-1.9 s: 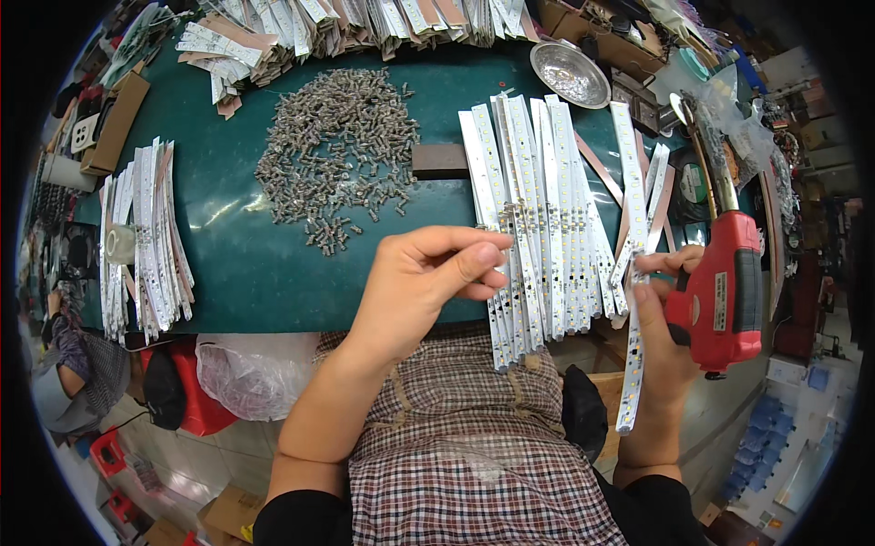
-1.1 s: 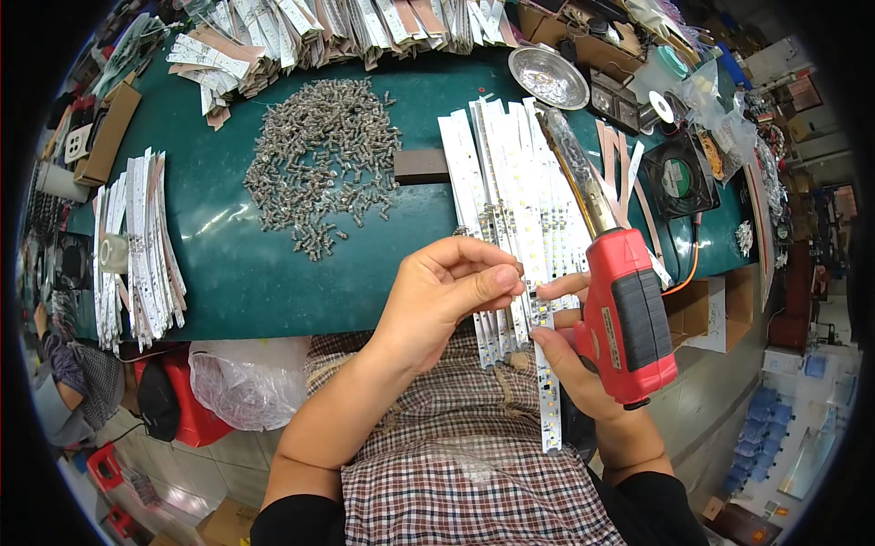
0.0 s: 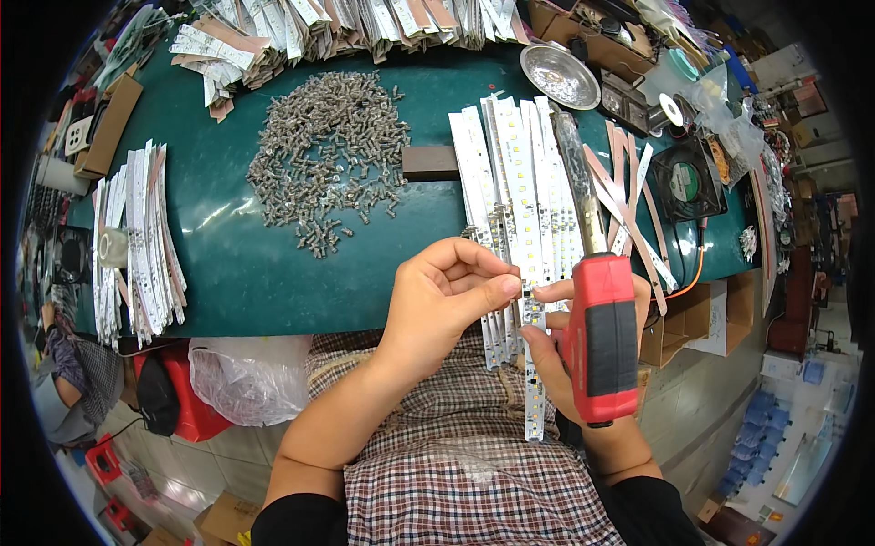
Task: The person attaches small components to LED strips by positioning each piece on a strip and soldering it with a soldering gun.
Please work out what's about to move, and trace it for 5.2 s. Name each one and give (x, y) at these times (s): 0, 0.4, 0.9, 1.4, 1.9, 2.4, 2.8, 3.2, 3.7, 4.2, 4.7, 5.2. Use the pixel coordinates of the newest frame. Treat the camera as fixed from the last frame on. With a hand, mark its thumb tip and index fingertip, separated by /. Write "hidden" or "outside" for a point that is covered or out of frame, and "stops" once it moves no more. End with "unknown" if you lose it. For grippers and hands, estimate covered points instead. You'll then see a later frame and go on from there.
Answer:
red soldering gun: (602, 293) (572, 316) (600, 287) (632, 300) (597, 337) (554, 307) (549, 302) (548, 302) (553, 303) (549, 296) (624, 307) (599, 311)
white LED strip: (529, 276) (521, 274) (517, 274) (448, 232) (441, 232) (437, 226) (436, 225) (435, 226) (435, 227) (435, 226) (441, 227) (443, 228)
small gray capacitor: (522, 285) (515, 285) (515, 284) (446, 229) (430, 225) stops
left hand: (513, 280)/(500, 265) (508, 277)/(497, 263) (508, 277)/(510, 268) (444, 221)/(442, 219) (427, 231)/(425, 207) (426, 227)/(433, 208) stops
right hand: (533, 331)/(570, 290) (526, 332)/(560, 310) (516, 338)/(541, 305) (549, 353)/(573, 323) (543, 390)/(553, 374) (527, 355)/(528, 351) (523, 353)/(524, 353) (515, 359)/(520, 348) (521, 355)/(527, 349) (518, 350)/(524, 345) (574, 352)/(584, 345) (558, 362)/(565, 340)

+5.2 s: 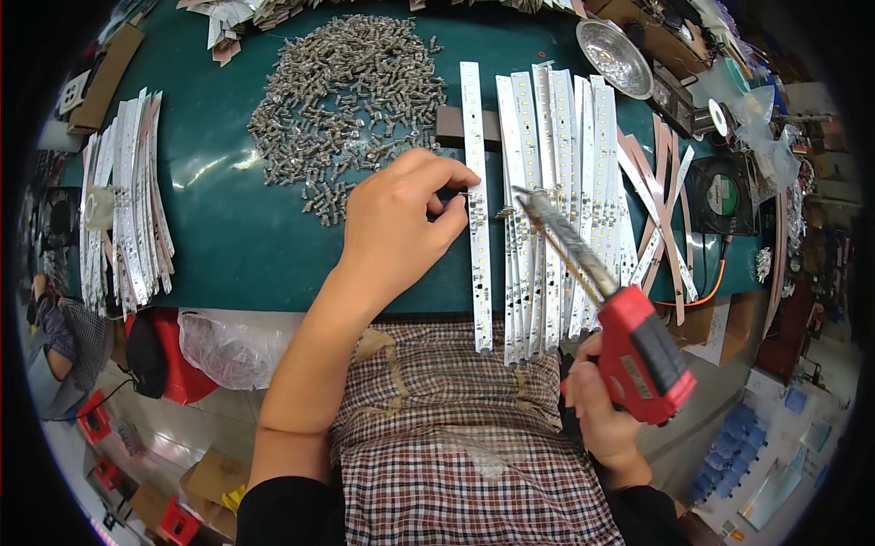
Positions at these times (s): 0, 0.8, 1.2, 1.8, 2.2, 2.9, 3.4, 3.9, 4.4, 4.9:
red soldering gun: (628, 318) (580, 291) (731, 302) (674, 207) (705, 218) (725, 280) (694, 307) (794, 353) (760, 343) (721, 281)
white LED strip: (479, 207) (477, 209) (476, 209) (487, 209) (578, 224) (553, 218) stops
white LED strip: hidden hidden hidden hidden hidden (662, 269) (687, 245) (759, 329) (711, 320) (638, 264)
small gray capacitor: (463, 194) (460, 196) (458, 197) (464, 196) (544, 202) hidden hidden hidden hidden hidden
small gray capacitor: hidden hidden hidden hidden hidden hidden hidden hidden (392, 170) (460, 188)
right hand: (578, 365)/(587, 343) (542, 346)/(548, 339) (679, 324)/(690, 312) (668, 240)/(694, 220) (689, 251)/(717, 231) (667, 318)/(700, 282) (640, 312)/(701, 296) (752, 346)/(773, 327) (687, 354)/(727, 321) (623, 321)/(671, 284)

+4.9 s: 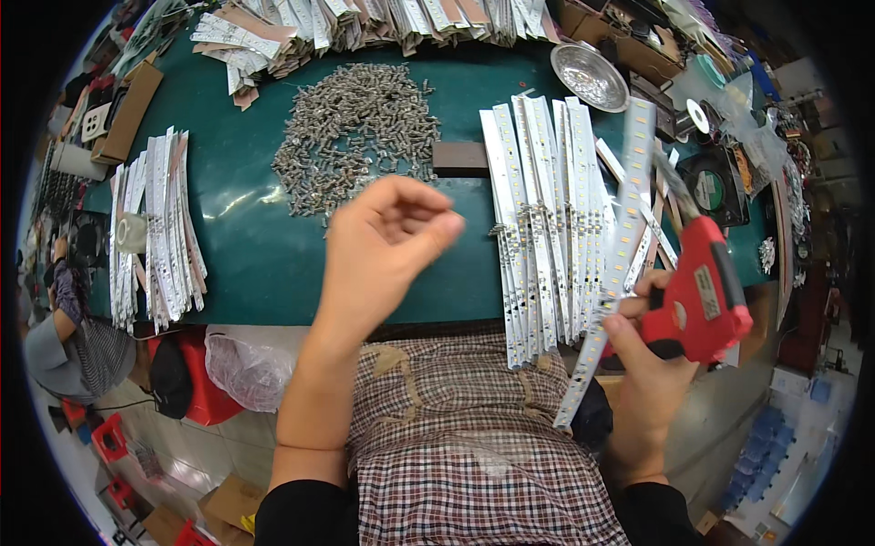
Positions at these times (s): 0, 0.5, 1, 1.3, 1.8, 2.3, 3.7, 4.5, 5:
red soldering gun: (701, 266) (648, 240) (642, 238) (640, 241) (631, 253) (634, 251) (571, 302) (574, 310) (580, 311)
white LED strip: (621, 262) (553, 258) (549, 261) (545, 263) (531, 269) (519, 262) (472, 230) (473, 232) hidden
small gray capacitor: (455, 210) (540, 280) (538, 280) (535, 281) (527, 275) (513, 263) (460, 220) (462, 221) hidden
left hand: (450, 218)/(445, 210) (528, 278)/(534, 270) (527, 274)/(531, 272) (526, 275)/(528, 274) (522, 276)/(516, 277) (507, 257)/(504, 257) (455, 224)/(463, 206) (456, 227)/(464, 208) unknown
right hand: (611, 315)/(654, 276) (563, 307)/(587, 275) (558, 309)/(584, 273) (555, 311)/(582, 272) (545, 316)/(575, 271) (551, 312)/(584, 270) (539, 350)/(544, 354) (539, 356)/(545, 357) (542, 359)/(547, 359)

